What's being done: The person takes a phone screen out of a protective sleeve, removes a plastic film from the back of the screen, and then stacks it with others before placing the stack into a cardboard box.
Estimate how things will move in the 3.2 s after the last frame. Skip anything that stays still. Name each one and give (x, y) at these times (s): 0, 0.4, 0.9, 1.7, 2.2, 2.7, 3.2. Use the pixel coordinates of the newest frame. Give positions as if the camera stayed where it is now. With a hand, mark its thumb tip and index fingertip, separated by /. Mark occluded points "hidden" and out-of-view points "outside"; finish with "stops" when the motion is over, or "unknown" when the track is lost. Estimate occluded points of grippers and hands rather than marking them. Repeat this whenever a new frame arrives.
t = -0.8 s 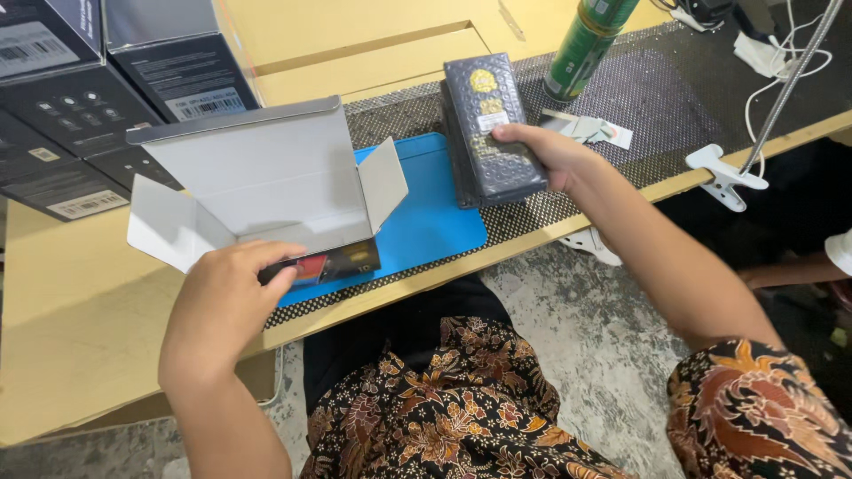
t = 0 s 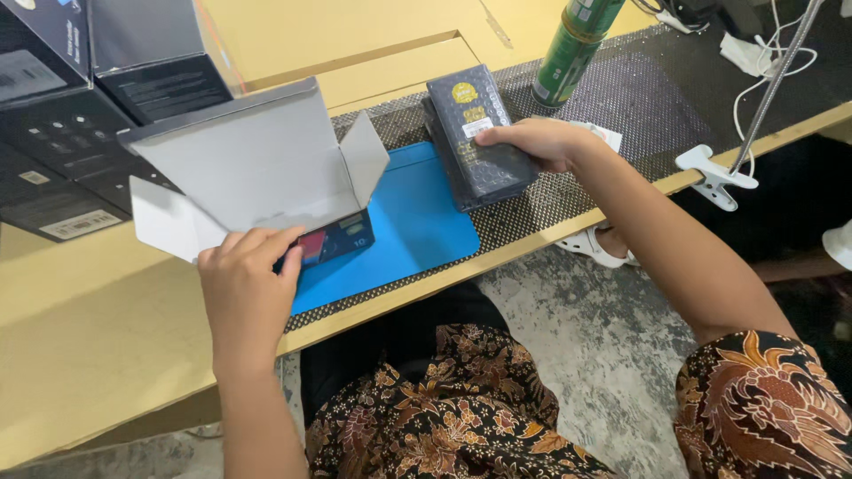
stack of phone screens in dark sleeves: (477, 138) (482, 139) (479, 137) (485, 130) (456, 143) (454, 175) (456, 175)
left hand: (295, 251)/(301, 231) (496, 270)/(485, 221) (491, 148)/(438, 136) (489, 147)/(445, 128) (455, 197)/(405, 146) (444, 240)/(388, 170) (477, 231)/(391, 164)
right hand: (476, 141)/(488, 152) (481, 146)/(504, 150) (468, 140)/(479, 151) (472, 139)/(482, 147) (449, 191)/(462, 154) (459, 229)/(470, 181) (462, 240)/(462, 200)

